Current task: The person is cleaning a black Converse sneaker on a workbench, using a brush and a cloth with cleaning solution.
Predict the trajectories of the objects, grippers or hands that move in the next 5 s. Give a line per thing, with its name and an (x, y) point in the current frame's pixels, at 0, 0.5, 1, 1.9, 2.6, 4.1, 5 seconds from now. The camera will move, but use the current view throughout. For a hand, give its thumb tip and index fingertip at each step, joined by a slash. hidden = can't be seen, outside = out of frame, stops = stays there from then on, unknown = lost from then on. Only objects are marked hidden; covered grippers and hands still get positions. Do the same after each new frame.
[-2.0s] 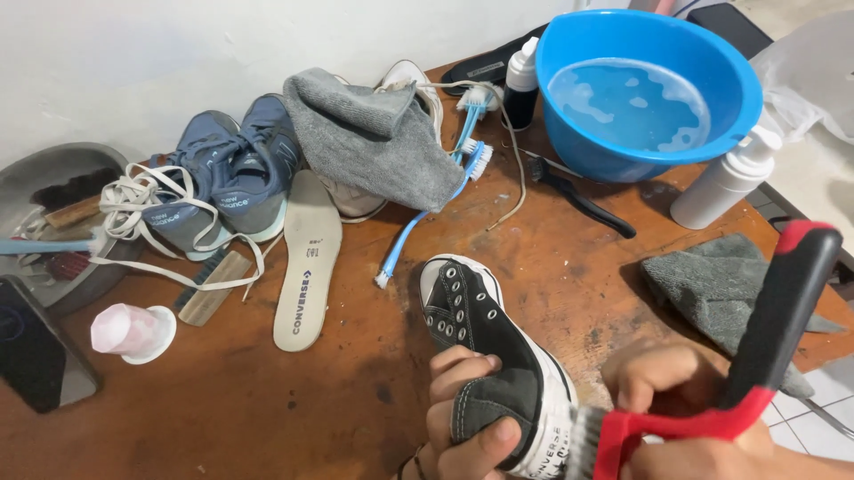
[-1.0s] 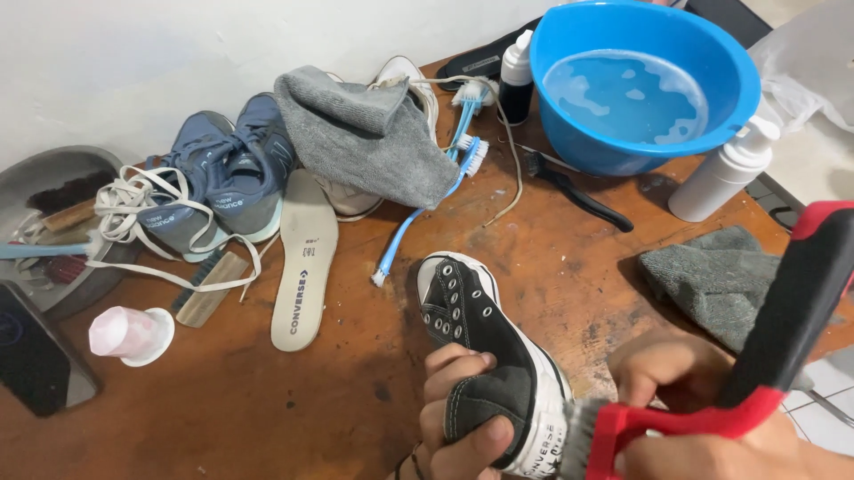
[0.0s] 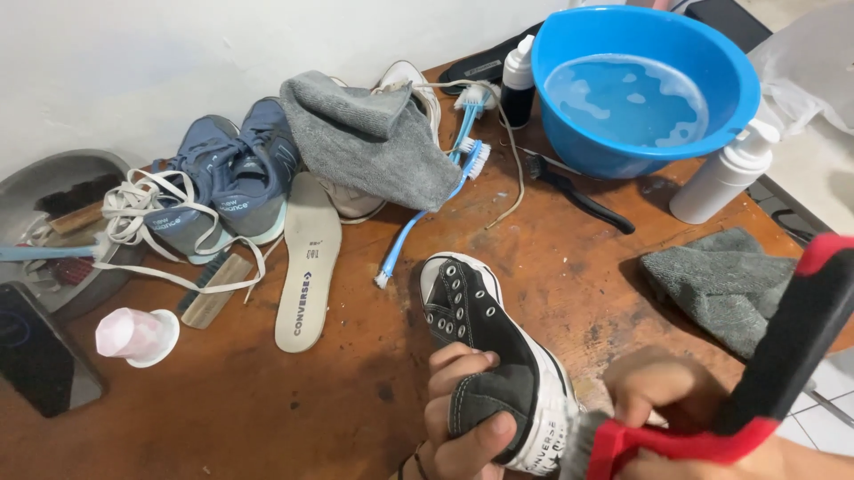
black Converse sneaker: (498, 355) (497, 354) (493, 352) (496, 352) (516, 351) (513, 353) (507, 344)
red and black scrub brush: (737, 433) (726, 431) (783, 283) (707, 375) (732, 414) (750, 361) (585, 264)
left hand: (511, 475)/(502, 417) (507, 453)/(500, 417) (497, 429)/(488, 415) (491, 460)/(499, 418) (535, 471)/(529, 428) (520, 460)/(527, 431) (488, 392)/(470, 379)
right hand: (625, 461)/(629, 428) (622, 457)/(631, 423) (629, 427)/(689, 330) (615, 466)/(603, 441) (622, 454)/(644, 440) (615, 447)/(630, 439) (624, 331)/(613, 267)

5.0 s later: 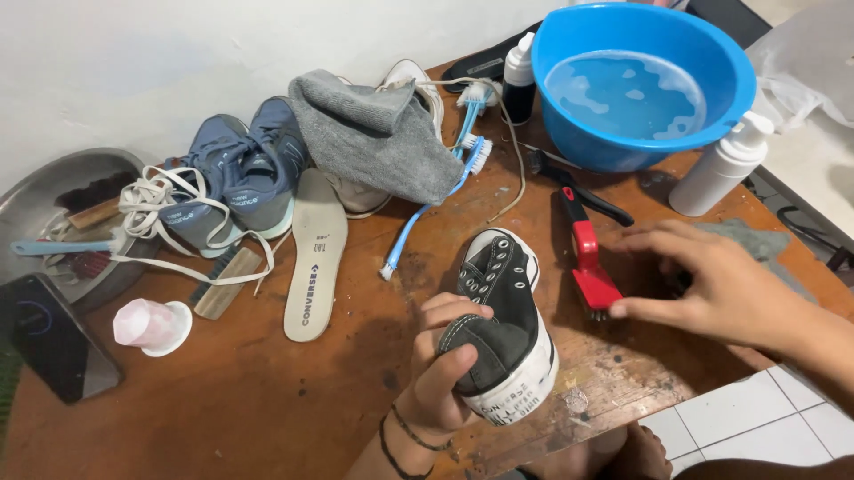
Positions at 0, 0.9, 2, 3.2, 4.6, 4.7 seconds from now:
black Converse sneaker: (504, 320) (494, 318) (495, 331) (499, 340) (432, 284) (440, 303)
dark grey-green cloth: (741, 245) hidden (659, 278) (734, 238) (718, 244) (707, 258)
left hand: (487, 367)/(469, 350) (502, 369)/(487, 353) (479, 385)/(474, 368) (489, 399)/(481, 385) (405, 375)/(441, 360) (377, 377)/(379, 317)

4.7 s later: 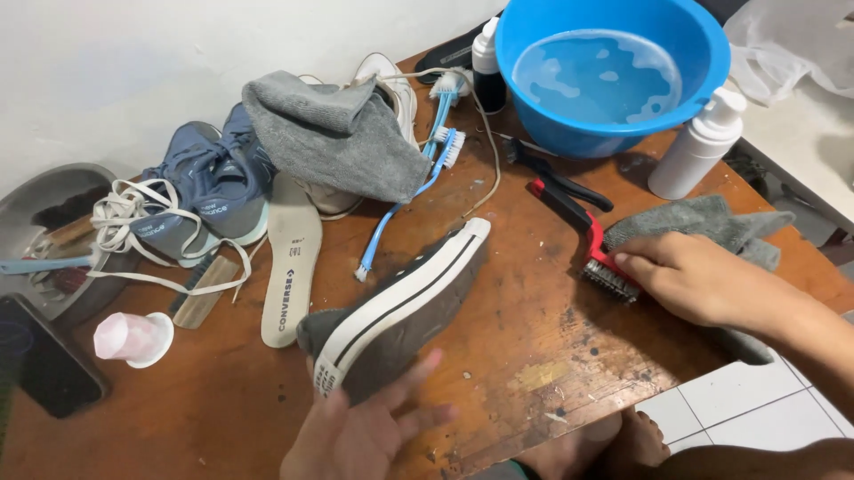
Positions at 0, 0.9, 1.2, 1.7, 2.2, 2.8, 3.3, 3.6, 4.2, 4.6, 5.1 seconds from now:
black Converse sneaker: (398, 309) (466, 340) (465, 279) (456, 272) (453, 270) (442, 277) (435, 278) (426, 276) stops
red and black scrub brush: (591, 237) (564, 245) (555, 251) (625, 249) (730, 364) (650, 323) (623, 305) (610, 297) (619, 290) stops
left hand: (332, 389)/(335, 326) (432, 412)/(476, 360) (450, 356)/(475, 298) (444, 334)/(480, 303) (451, 344)/(472, 285) (478, 369)/(482, 317) (466, 359)/(465, 305) (453, 345)/(454, 291) (459, 341)/(454, 294) (452, 335)/(448, 289) (457, 340)/(458, 297)
right hand: (624, 256)/(614, 275) (545, 243)/(573, 234) (548, 258)/(556, 232) (592, 246)/(601, 266) (726, 361)/(730, 286) (608, 356)/(626, 302) (573, 330)/(592, 304) (560, 320)/(583, 297) (564, 310)/(593, 283) (565, 310)/(587, 291) (567, 307)/(584, 290)

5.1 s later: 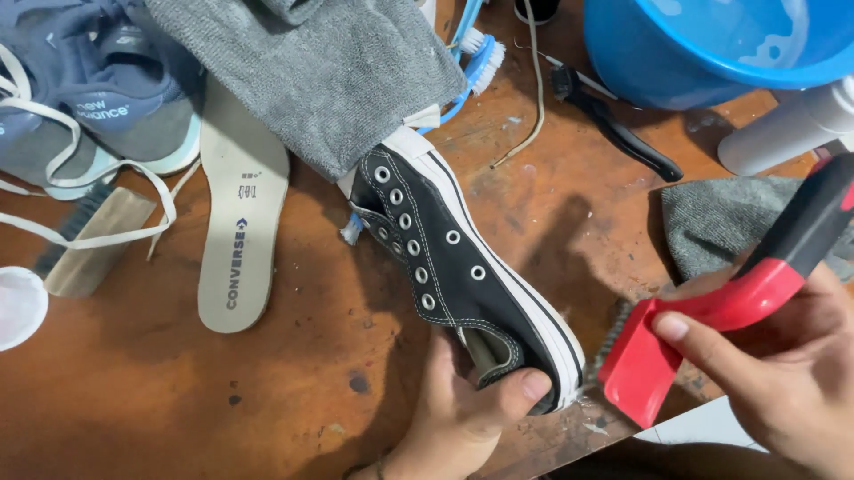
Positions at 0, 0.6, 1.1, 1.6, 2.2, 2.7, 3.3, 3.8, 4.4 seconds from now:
black Converse sneaker: (464, 265) (506, 269) (519, 267) (500, 264) (486, 264) (485, 263) (492, 270) (501, 270) (500, 269)
red and black scrub brush: (731, 301) (742, 385) (723, 398) (702, 306) (715, 336) (706, 333) (705, 442) (718, 445) (714, 430)
left hand: (539, 380)/(505, 291) (542, 382)/(533, 310) (557, 403)/(545, 306) (548, 394)/(529, 298) (532, 388)/(525, 302) (527, 393)/(523, 314) (522, 399)/(532, 342) (525, 396)/(535, 326) (525, 395)/(538, 348)
right hand: (665, 323)/(692, 303) (709, 387)/(787, 350) (698, 408)/(756, 360) (677, 337)/(671, 262) (710, 388)/(663, 292) (679, 439)/(671, 284) (706, 475)/(668, 442) (732, 474)/(698, 435) outside/(688, 431)

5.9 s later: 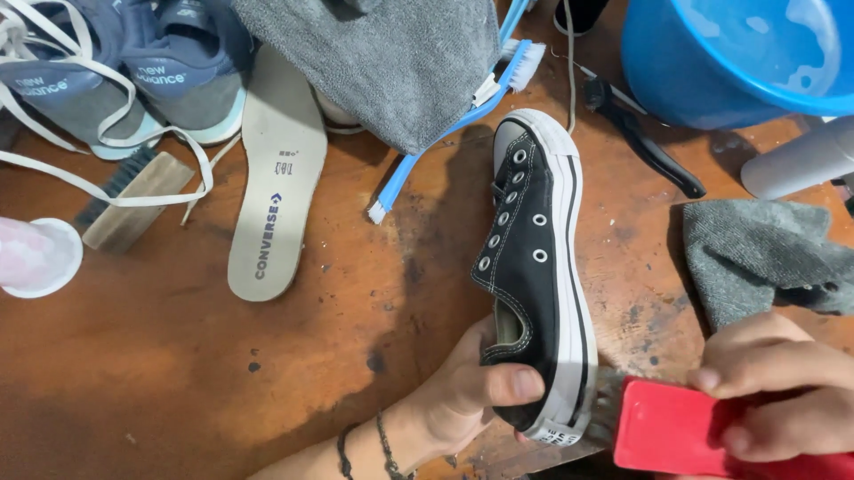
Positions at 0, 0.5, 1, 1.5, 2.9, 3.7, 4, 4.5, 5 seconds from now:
red and black scrub brush: (721, 433) (708, 435) (702, 448) (698, 444) (716, 446) (716, 439) stops
left hand: (541, 381)/(566, 364) (543, 377)/(569, 358) (555, 376)/(567, 349) (555, 376)/(567, 349) (558, 378)/(570, 342) (560, 379)/(574, 343) (559, 381)/(574, 339) (557, 381)/(569, 339) (556, 382)/(573, 345)
right hand: (740, 468)/(738, 445) (748, 461)/(711, 437) (744, 469)/(737, 454) (741, 456)/(727, 453) (738, 463)/(724, 446) (748, 459)/(731, 436) (738, 440)/(728, 439) (743, 455)/(724, 442) (747, 475)/(712, 438)

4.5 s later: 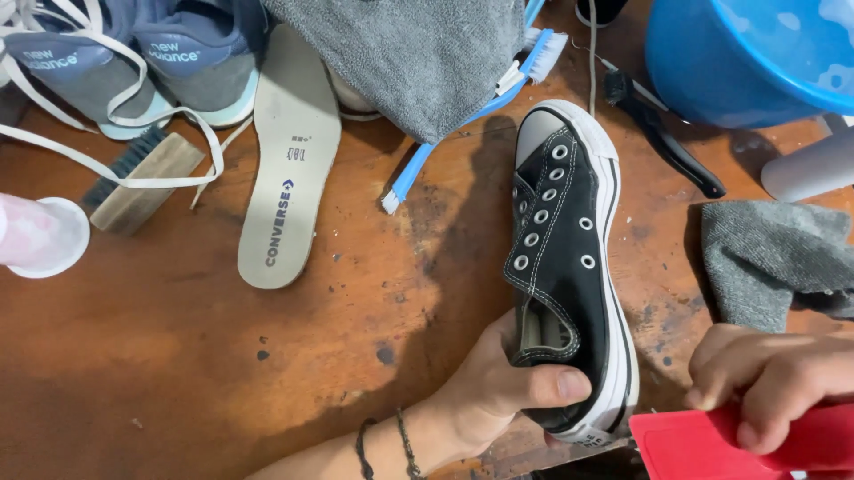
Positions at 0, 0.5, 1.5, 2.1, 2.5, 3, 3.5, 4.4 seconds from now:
red and black scrub brush: (754, 447) (751, 443) (820, 416) (811, 428) (797, 428) (807, 355) (690, 244) (669, 261)
dark grey-green cloth: (773, 255) (773, 255) (773, 255) (773, 255) (773, 255) (773, 255) (773, 255) (768, 392)
left hand: (579, 380)/(590, 337) (579, 381)/(594, 343) (584, 389)/(591, 331) (588, 390)/(596, 335) (598, 407)/(598, 343) (597, 405)/(599, 345) (610, 424)/(613, 376) (599, 408)/(611, 344)
right hand: (771, 461)/(748, 447) outside/(736, 442) (844, 417)/outside outside/(789, 419) outside/(768, 462) (751, 413)/(780, 345) (675, 304)/(663, 267) (785, 372)/(723, 414)

